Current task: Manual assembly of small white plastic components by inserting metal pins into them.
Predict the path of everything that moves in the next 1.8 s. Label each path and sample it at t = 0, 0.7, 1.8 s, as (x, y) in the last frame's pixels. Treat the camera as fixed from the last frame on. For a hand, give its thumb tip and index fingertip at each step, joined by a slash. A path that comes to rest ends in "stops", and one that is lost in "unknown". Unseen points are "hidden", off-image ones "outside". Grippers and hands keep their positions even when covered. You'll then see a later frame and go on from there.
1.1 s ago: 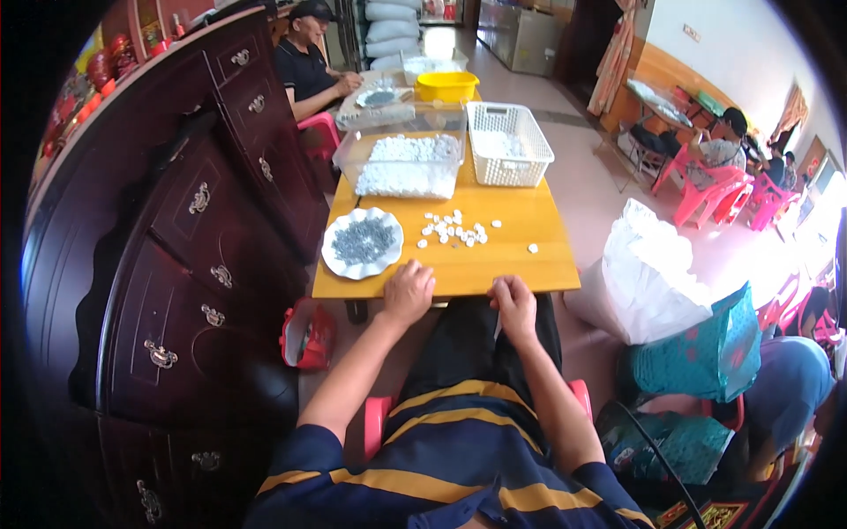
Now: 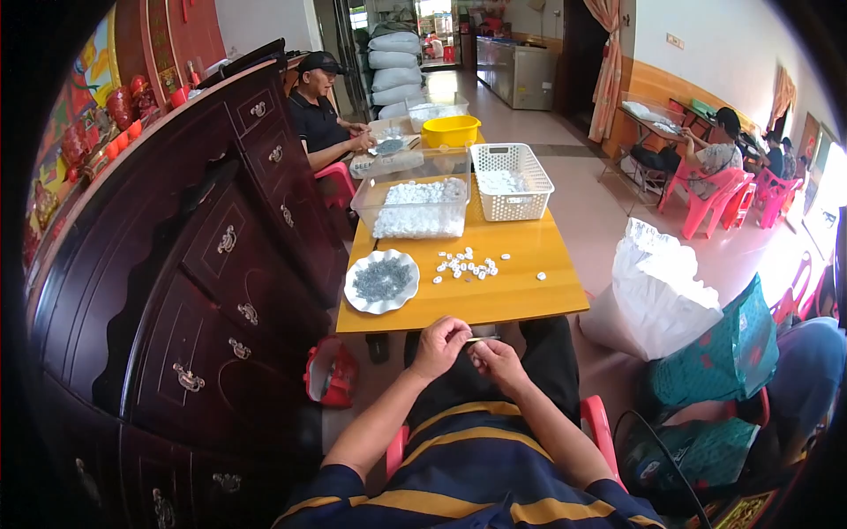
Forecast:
thin metal tool: (480, 339) (494, 358) (494, 354)
left hand: (467, 332)/(465, 332) (490, 358)/(489, 356) (491, 355)/(489, 353)
right hand: (478, 344)/(471, 353) (498, 355)/(496, 364) (499, 355)/(495, 362)

